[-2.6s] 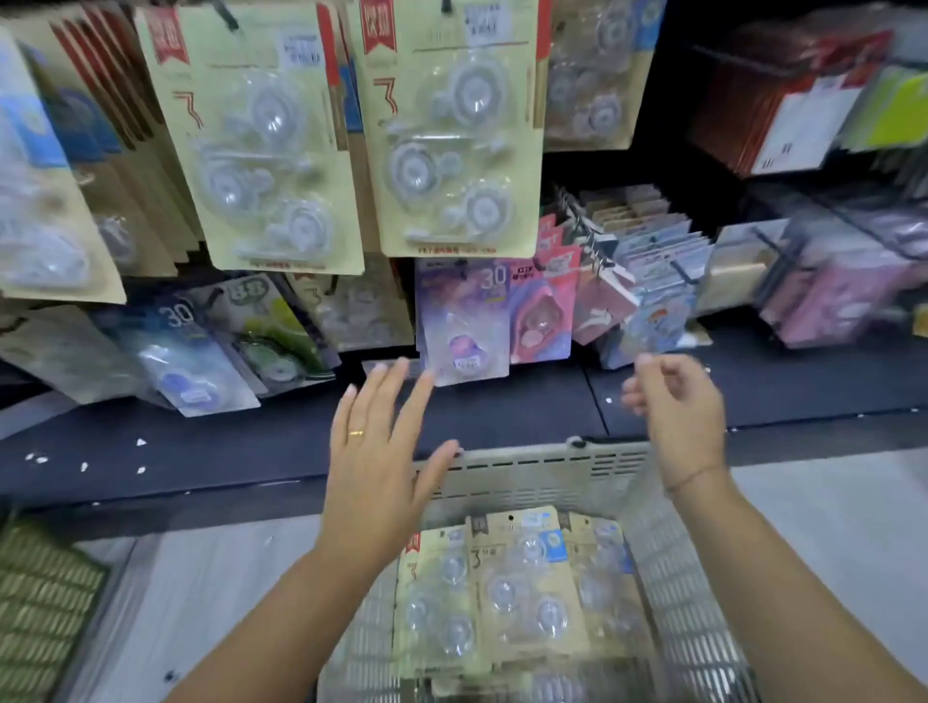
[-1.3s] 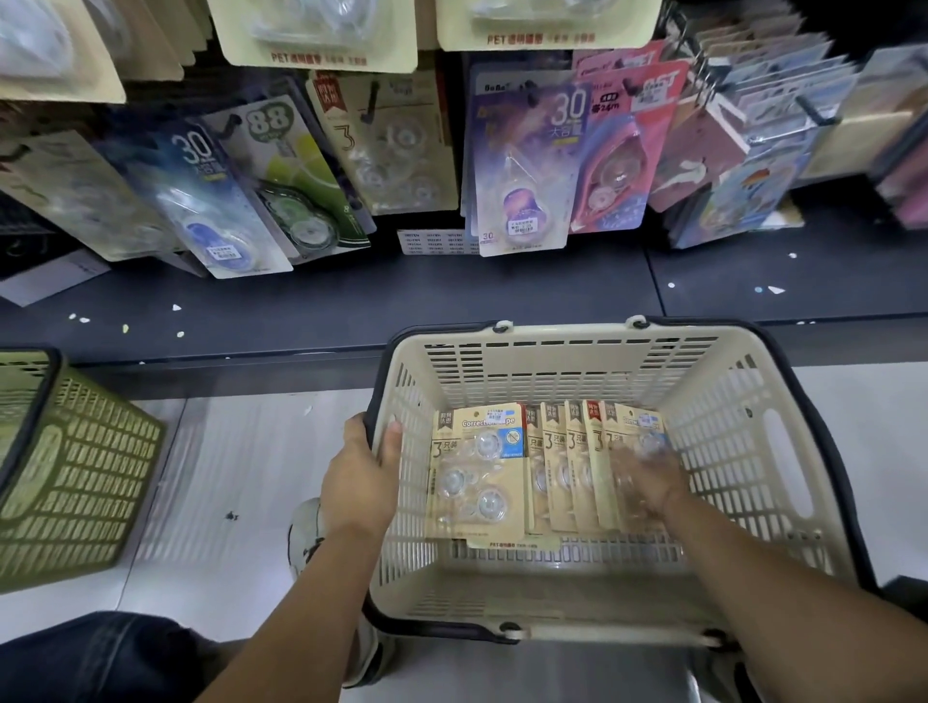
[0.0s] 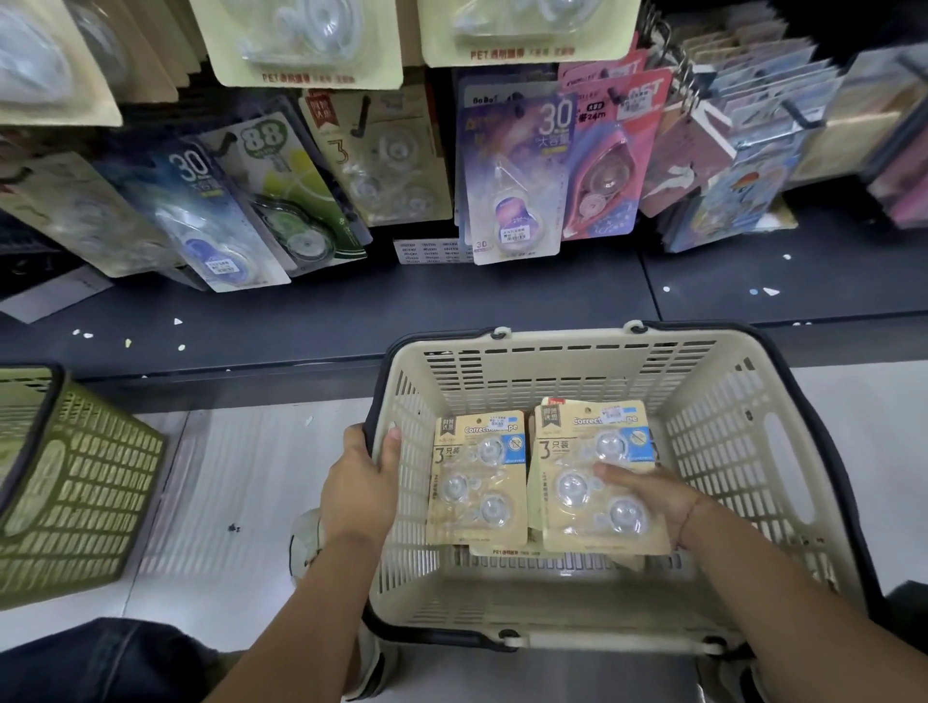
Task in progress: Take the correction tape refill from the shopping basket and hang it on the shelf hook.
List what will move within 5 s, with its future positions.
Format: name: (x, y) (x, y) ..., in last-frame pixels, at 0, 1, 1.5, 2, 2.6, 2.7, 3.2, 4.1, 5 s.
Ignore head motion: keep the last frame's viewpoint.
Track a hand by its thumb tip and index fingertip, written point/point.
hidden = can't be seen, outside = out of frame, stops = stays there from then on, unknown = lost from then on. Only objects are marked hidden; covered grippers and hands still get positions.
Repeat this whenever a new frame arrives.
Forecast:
tan correction tape pack with blue label: (478, 481) (478, 481) (472, 482) (476, 488) (710, 288) (823, 181) outside outside hidden
tan correction tape pack with blue label: (597, 475) (344, 390) (333, 377) (323, 387) (451, 237) hidden hidden hidden hidden
left hand: (390, 425)/(376, 444) (341, 377)/(333, 376) (338, 360)/(326, 364) (326, 357)/(306, 362) (454, 251)/(385, 219) (525, 186)/(426, 145) outside outside outside
right hand: (591, 474)/(594, 469) (513, 455)/(527, 466) (484, 501)/(503, 482) (498, 506)/(518, 491) (687, 307)/(669, 280) (790, 218)/(768, 189) outside outside (609, 73)/(647, 55)

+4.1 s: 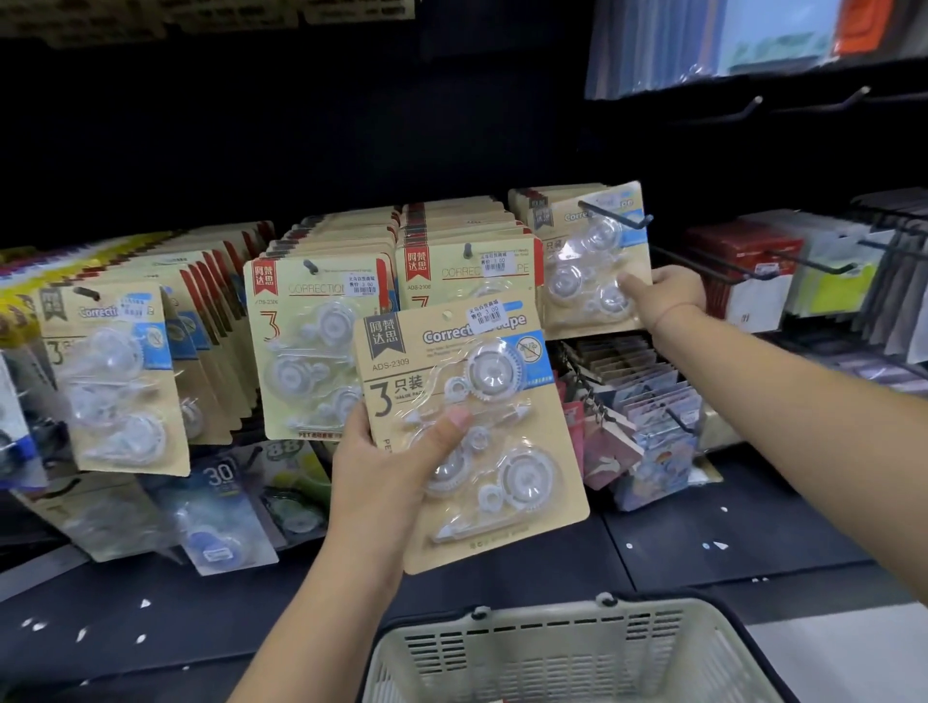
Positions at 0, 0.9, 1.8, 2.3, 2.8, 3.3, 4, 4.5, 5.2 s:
tan correction tape pack with blue label: (594, 261) (604, 241) (604, 241) hidden hidden hidden hidden hidden hidden
tan correction tape pack with blue label: (473, 429) (502, 457) (672, 309) (606, 281) (587, 260) (587, 260) (587, 260) hidden hidden
pale green correction tape pack with red label: hidden hidden (472, 441) (467, 434) (477, 433) (535, 432) (660, 307) (605, 272) (599, 256)
tan correction tape pack with blue label: hidden hidden hidden hidden hidden (433, 435) (454, 440) (449, 438) (530, 448)
left hand: (468, 424)/(426, 380) (501, 442)/(447, 402) (439, 410)/(421, 401) (433, 405)/(415, 394) (448, 403)/(426, 392) (474, 419)/(460, 408) (407, 406)/(406, 396) (402, 406)/(403, 396) (483, 413)/(488, 409)
right hand: (619, 273)/(629, 290) (527, 471)/(551, 446) (679, 313)/(689, 311) (626, 276)/(630, 290) (594, 317)/(595, 339) (562, 440)/(577, 433) (685, 315)/(692, 312) (618, 277)/(636, 291) (578, 469)/(560, 454)

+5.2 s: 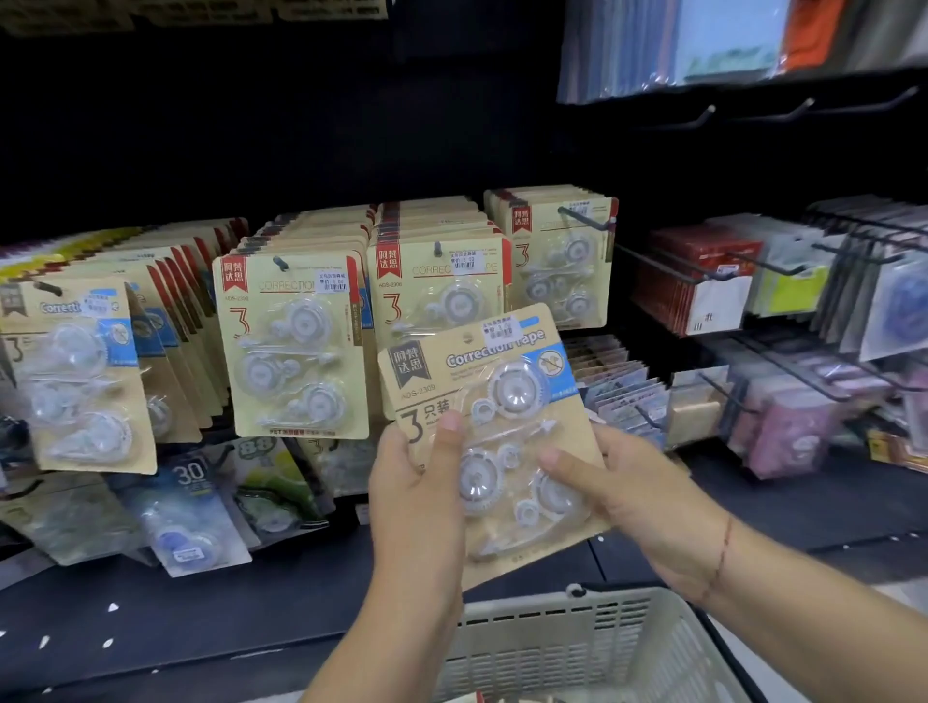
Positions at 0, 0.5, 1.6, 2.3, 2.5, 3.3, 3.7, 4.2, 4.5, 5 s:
tan correction tape pack with blue label: (496, 441) (630, 304) (565, 281) stops
pale green correction tape pack with red label: outside outside outside outside outside (372, 699) (359, 694) (413, 679) (458, 597) (387, 423)
tan correction tape pack with blue label: hidden hidden outside outside outside outside outside (563, 684) (648, 474) (633, 303)
left hand: (449, 407)/(455, 403) (490, 289)/(454, 223) (388, 676)/(348, 640) outside/(312, 697) outside/(306, 693) (346, 688)/(348, 671) (336, 683)/(338, 672) (405, 620)/(400, 591) (437, 504)/(430, 458) (382, 390)/(379, 368)
right hand: (538, 459)/(525, 447) (654, 313)/(661, 320) (553, 607)/(559, 610) outside outside outside outside (551, 676)/(551, 648) (642, 463)/(637, 429) (648, 296)/(646, 292)

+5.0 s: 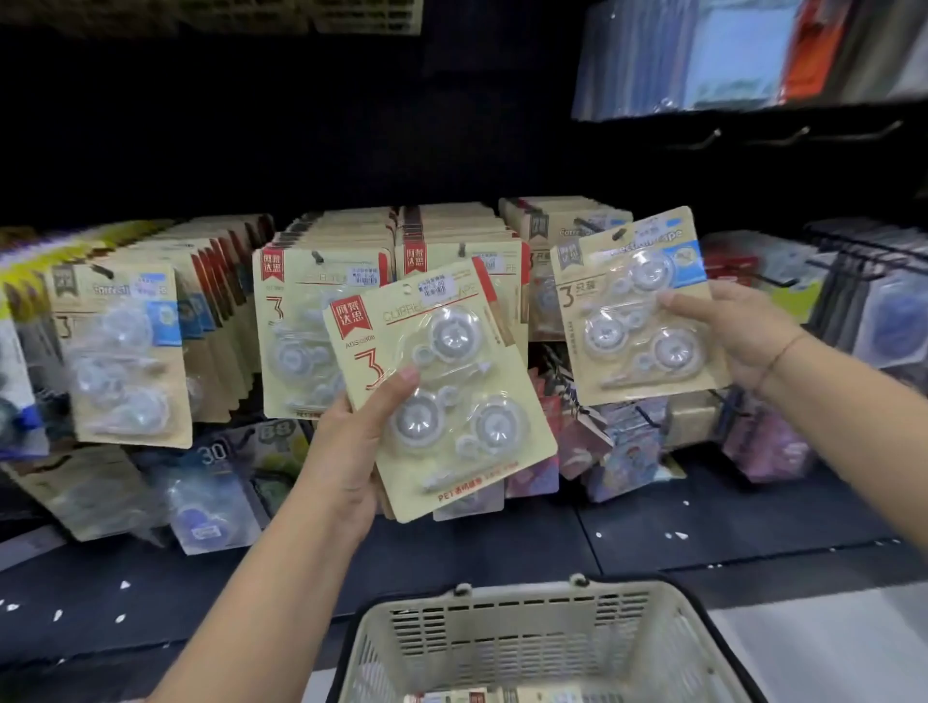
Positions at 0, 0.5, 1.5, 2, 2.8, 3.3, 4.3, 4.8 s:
pale green correction tape pack with red label: (441, 388) (451, 387) (615, 314) (628, 309) (600, 251) (600, 251) hidden hidden
pale green correction tape pack with red label: hidden hidden (462, 415) (448, 412) (454, 401) (591, 346) (589, 289) (583, 295)
tan correction tape pack with blue label: (639, 306) (588, 279) (592, 222) (592, 222) hidden hidden hidden hidden
left hand: (415, 373)/(406, 356) (441, 374)/(423, 359) (435, 382)/(442, 371) (425, 382)/(429, 371) (426, 369)/(425, 361) (505, 319)/(517, 325) (523, 285)/(499, 230) (396, 590)/(360, 566)
right hand: (654, 300)/(652, 297) (600, 272)/(624, 293) (631, 328)/(645, 330) (641, 312)/(649, 316) (586, 307)/(597, 317) (642, 333)/(645, 349) (638, 289)/(652, 314) (567, 590)/(579, 592)

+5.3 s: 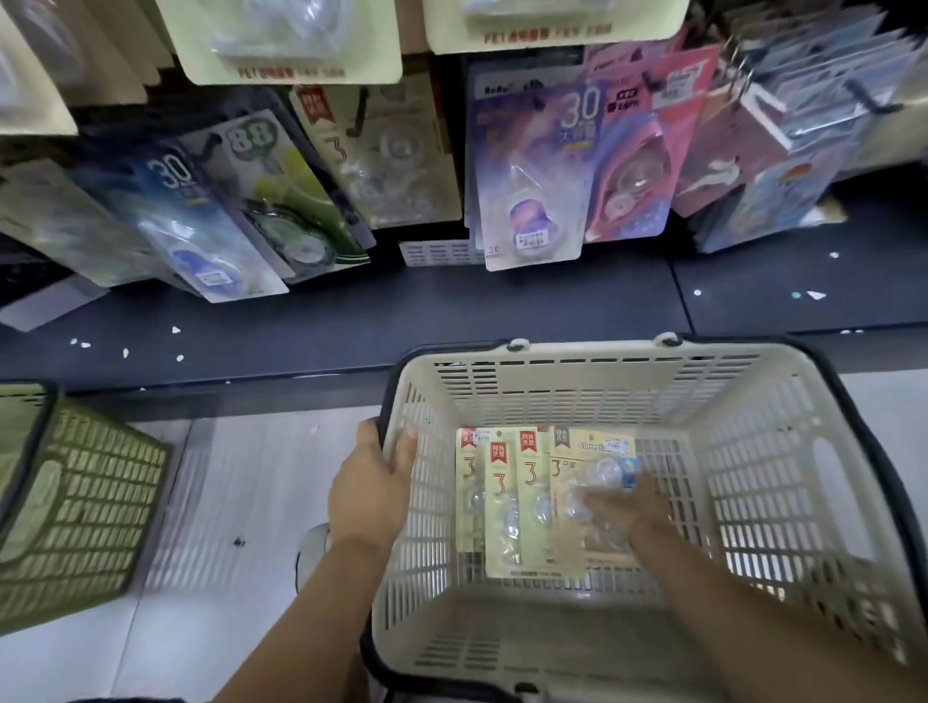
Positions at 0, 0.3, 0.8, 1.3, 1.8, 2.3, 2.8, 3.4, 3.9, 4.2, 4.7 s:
tan correction tape pack with blue label: (594, 496) (545, 504) (550, 502) (501, 519) (496, 524) (492, 523) (562, 496) hidden hidden hidden hidden
pale green correction tape pack with red label: (536, 500) hidden hidden hidden hidden hidden hidden hidden hidden outside hidden
bunch of pale green correction tape packs: (470, 490) (470, 490) (470, 490) hidden hidden hidden hidden hidden hidden hidden outside
left hand: (404, 426)/(391, 438) (406, 425)/(392, 440) (406, 425)/(391, 438) (408, 423)/(391, 435) (410, 424)/(390, 433) (409, 425)/(388, 435) (418, 414)/(372, 397) outside/(849, 93) outside unknown
right hand: (572, 494)/(620, 483) (535, 509)/(593, 471) (535, 495)/(603, 485) (496, 516)/(551, 497) (485, 505)/(524, 493) (484, 516)/(523, 487) (545, 480)/(544, 438) outside unknown

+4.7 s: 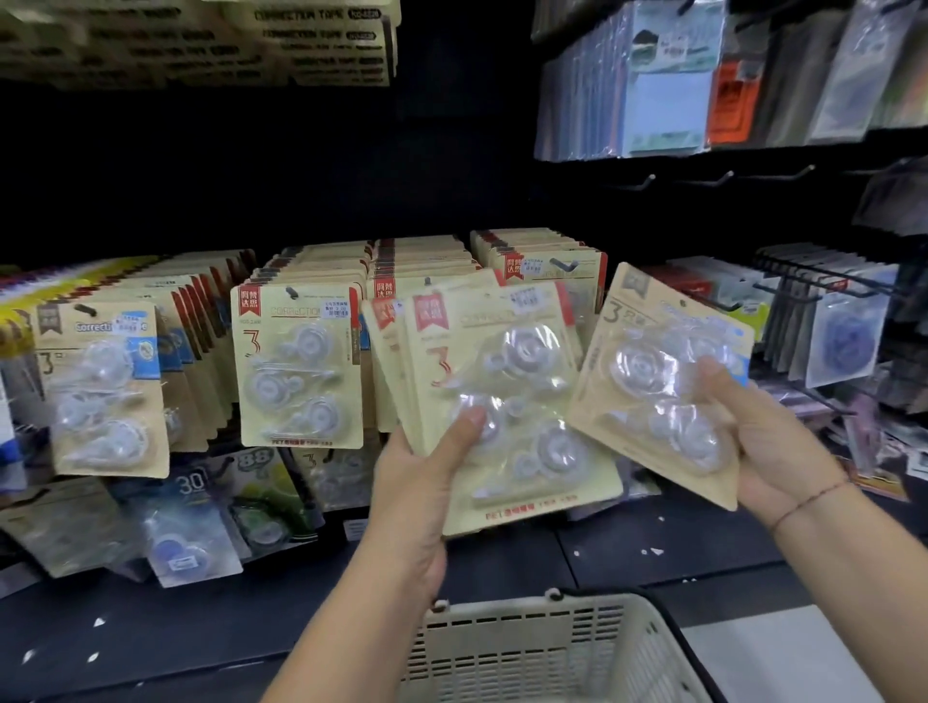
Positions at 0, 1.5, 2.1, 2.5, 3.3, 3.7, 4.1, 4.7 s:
tan correction tape pack with blue label: (664, 384) (541, 302) (541, 302) (541, 302) hidden hidden hidden hidden
pale green correction tape pack with red label: (508, 406) (435, 386) (512, 381) (595, 344) (562, 325) (560, 318) (560, 318) hidden
pale green correction tape pack with red label: hidden hidden (428, 414) (404, 393) (427, 405) (456, 417) (505, 394) (580, 332)
bunch of pale green correction tape packs: (389, 370) (336, 371) (369, 388) (299, 355) (330, 362) (356, 375) (393, 389) (398, 393)
left hand: (490, 419)/(467, 392) (424, 396)/(407, 373) (458, 422)/(442, 392) (392, 397)/(367, 376) (417, 409)/(391, 384) (448, 420)/(422, 392) (401, 408)/(408, 392) (370, 406)/(376, 394)
right hand: (698, 360)/(665, 351) (514, 358)/(520, 359) (539, 418)/(553, 398) (616, 363)/(622, 351) (577, 347)/(592, 365) (523, 405)/(525, 405) (532, 412)/(543, 406) (600, 349)/(613, 343)

